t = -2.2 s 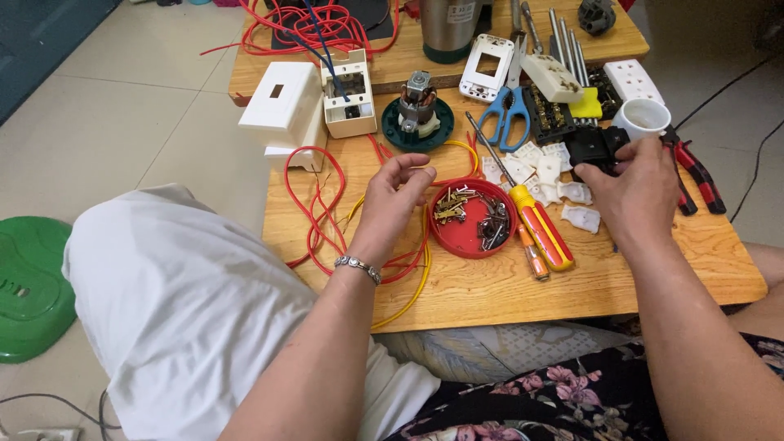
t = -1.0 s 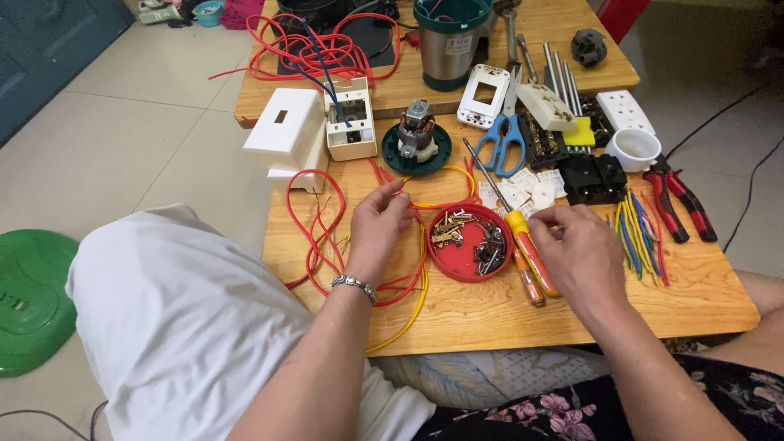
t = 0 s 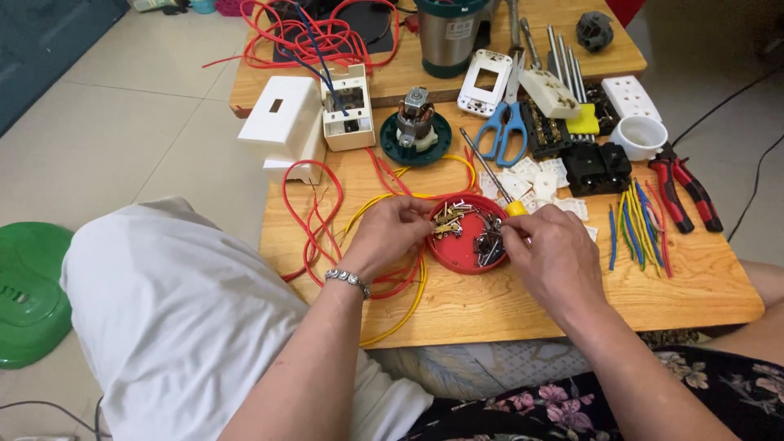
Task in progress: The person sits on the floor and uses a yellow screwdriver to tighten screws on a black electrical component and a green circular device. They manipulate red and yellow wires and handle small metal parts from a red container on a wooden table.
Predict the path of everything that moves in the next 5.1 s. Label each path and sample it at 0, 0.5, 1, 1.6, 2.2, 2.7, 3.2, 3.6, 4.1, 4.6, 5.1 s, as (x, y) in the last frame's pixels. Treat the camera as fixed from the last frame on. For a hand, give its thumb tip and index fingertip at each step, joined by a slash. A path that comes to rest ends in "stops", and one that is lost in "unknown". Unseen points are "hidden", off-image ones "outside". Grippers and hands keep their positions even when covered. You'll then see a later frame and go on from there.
electric motor on round green base: (415, 130) (415, 130) (415, 130) (415, 130) (397, 127) (387, 115) (361, 156) (378, 196) (388, 193) stops
yellow and red handled screwdriver: (518, 212) (518, 212) (518, 212) (518, 212) (518, 212) (476, 215) (498, 216) (507, 195) (486, 186) (515, 186) (453, 207)
left hand: (429, 235)/(432, 217) (427, 205)/(440, 190) (419, 203)/(425, 187) (437, 215)/(440, 196) (404, 150)/(377, 143) (389, 138)/(373, 128) (357, 180)/(340, 169) (378, 206)/(363, 189) (389, 200)/(378, 165) (394, 197)/(371, 145) (379, 195)/(359, 165)
right hand: (505, 233)/(509, 230) (483, 244)/(462, 235) (478, 247)/(453, 240) (481, 241)/(460, 239) (492, 224)/(488, 212) (500, 227)/(524, 223) (520, 239)/(536, 220) (518, 221)/(535, 208) (495, 213)/(516, 196) (517, 214)/(537, 199) (464, 219)/(471, 214)

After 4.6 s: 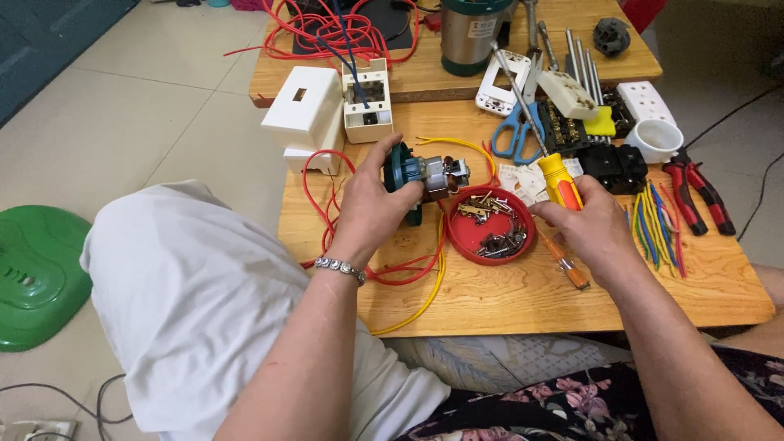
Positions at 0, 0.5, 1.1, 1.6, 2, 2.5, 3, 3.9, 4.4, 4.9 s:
electric motor on round green base: (420, 179) (413, 181) (413, 181) (412, 181) (407, 180) (401, 182) (397, 180) (400, 180) (400, 180) (397, 156)
yellow and red handled screwdriver: (556, 174) (501, 187) (498, 180) (493, 182) (511, 178) (545, 175) (516, 183) (545, 179) (558, 171) (544, 193)
left hand: (419, 188)/(397, 136) (403, 186)/(381, 157) (404, 185)/(382, 158) (401, 185)/(382, 158) (396, 181)/(372, 156) (390, 179)/(366, 159) (389, 178)/(367, 160) (384, 182)/(374, 163) (386, 178)/(372, 159) (373, 159)/(382, 157)
right hand: (538, 211)/(558, 197) (485, 214)/(491, 209) (482, 204)/(487, 198) (478, 206)/(484, 200) (495, 202)/(498, 193) (524, 213)/(540, 203) (504, 219)/(520, 212) (529, 215)/(545, 203) (533, 203)/(555, 193) (534, 234)/(547, 212)

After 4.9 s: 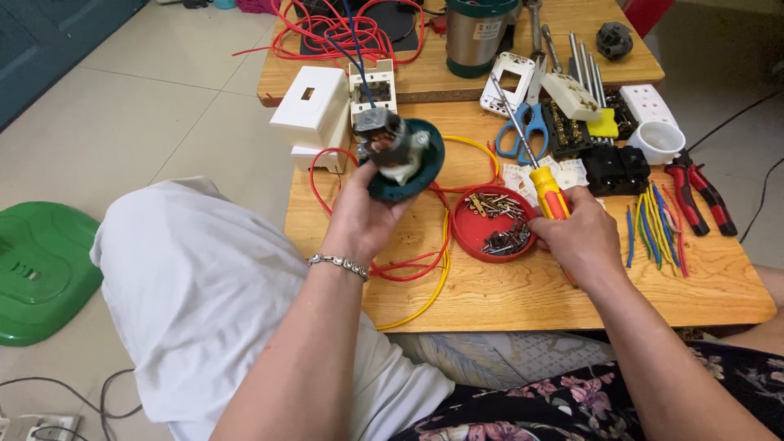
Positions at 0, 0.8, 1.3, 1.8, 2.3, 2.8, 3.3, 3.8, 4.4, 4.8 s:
electric motor on round green base: (399, 153) (405, 158) (441, 167) (454, 180) (425, 188) (390, 179) (395, 181) (394, 179) stops
yellow and red handled screwdriver: (545, 187) (512, 167) (499, 175) (524, 161) (483, 157) (521, 264) (516, 297) (515, 295) (512, 291) (509, 289)
left hand: (375, 156)/(384, 154) (351, 135)/(394, 140) (418, 145)/(419, 138) (443, 151)/(426, 146) (439, 164)/(402, 163) (397, 162)/(365, 169) (398, 163)/(358, 164) (393, 162)/(362, 168) (384, 156)/(365, 166) (383, 154)/(364, 168)
right hand: (534, 231)/(547, 209) (485, 181)/(492, 185) (483, 157)/(477, 185) (479, 165)/(498, 176) (433, 188)/(467, 178) (508, 301)/(524, 257) (508, 334)/(512, 297) (508, 330)/(506, 295) (506, 323)/(499, 295) (505, 323)/(497, 296)

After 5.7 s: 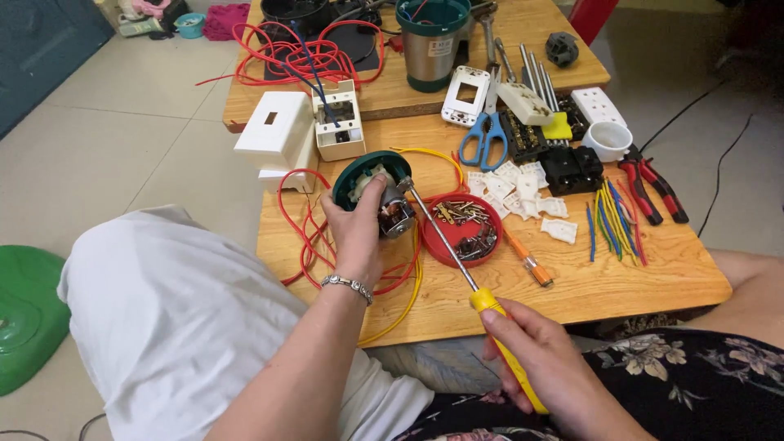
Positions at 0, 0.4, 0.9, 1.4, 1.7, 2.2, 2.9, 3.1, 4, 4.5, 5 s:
electric motor on round green base: (379, 194) (383, 201) (384, 198) (388, 197) (396, 203) (396, 210) (390, 205) (393, 211) stops
yellow and red handled screwdriver: (489, 310) (509, 307) (489, 315) (512, 306) (503, 330) (504, 334) (510, 325) (495, 338) (501, 333) stops
left hand: (380, 180)/(352, 184) (385, 189)/(351, 194) (383, 186)/(355, 193) (388, 189)/(354, 187) (401, 192)/(364, 188) (401, 199)/(361, 192) (393, 195)/(354, 191) (397, 198)/(358, 195) (393, 200)/(351, 198) (395, 199)/(353, 196) (399, 202)/(358, 198)
right hand: (493, 315)/(478, 308) (501, 327)/(522, 301) (500, 327)/(475, 326) (508, 339)/(525, 292) (518, 348)/(481, 344) (499, 364)/(498, 348) (507, 363)/(516, 324) (522, 359)/(488, 361) (525, 344)/(492, 355) (523, 347)/(504, 342) (529, 344)/(492, 354)

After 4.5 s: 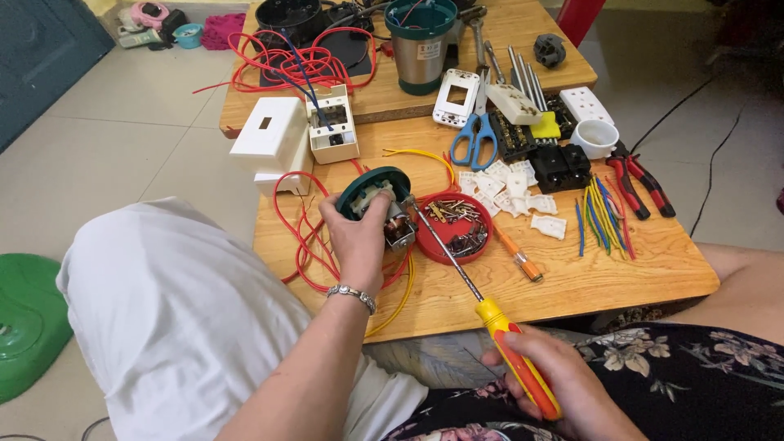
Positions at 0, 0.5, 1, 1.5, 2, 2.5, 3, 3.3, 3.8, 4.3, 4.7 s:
right hand: (513, 338)/(495, 334) (519, 334)/(484, 347) (519, 336)/(485, 344) (511, 338)/(492, 349) (503, 340)/(490, 334) (505, 341)/(492, 321) (524, 325)/(486, 339) (508, 331)/(491, 328) (505, 335)/(493, 323) (524, 319)/(483, 331) (512, 326)/(479, 335)

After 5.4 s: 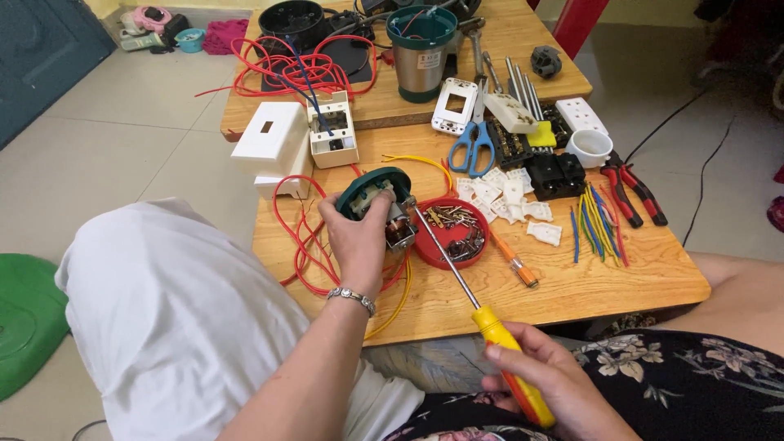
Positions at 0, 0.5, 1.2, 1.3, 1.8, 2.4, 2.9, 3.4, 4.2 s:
right hand: (493, 352)/(485, 337) (503, 339)/(492, 331) (498, 351)/(489, 324) (515, 334)/(483, 354) (517, 338)/(481, 342) (502, 341)/(483, 327) (503, 344)/(489, 315) (492, 357)/(488, 333) (495, 353)/(500, 302)

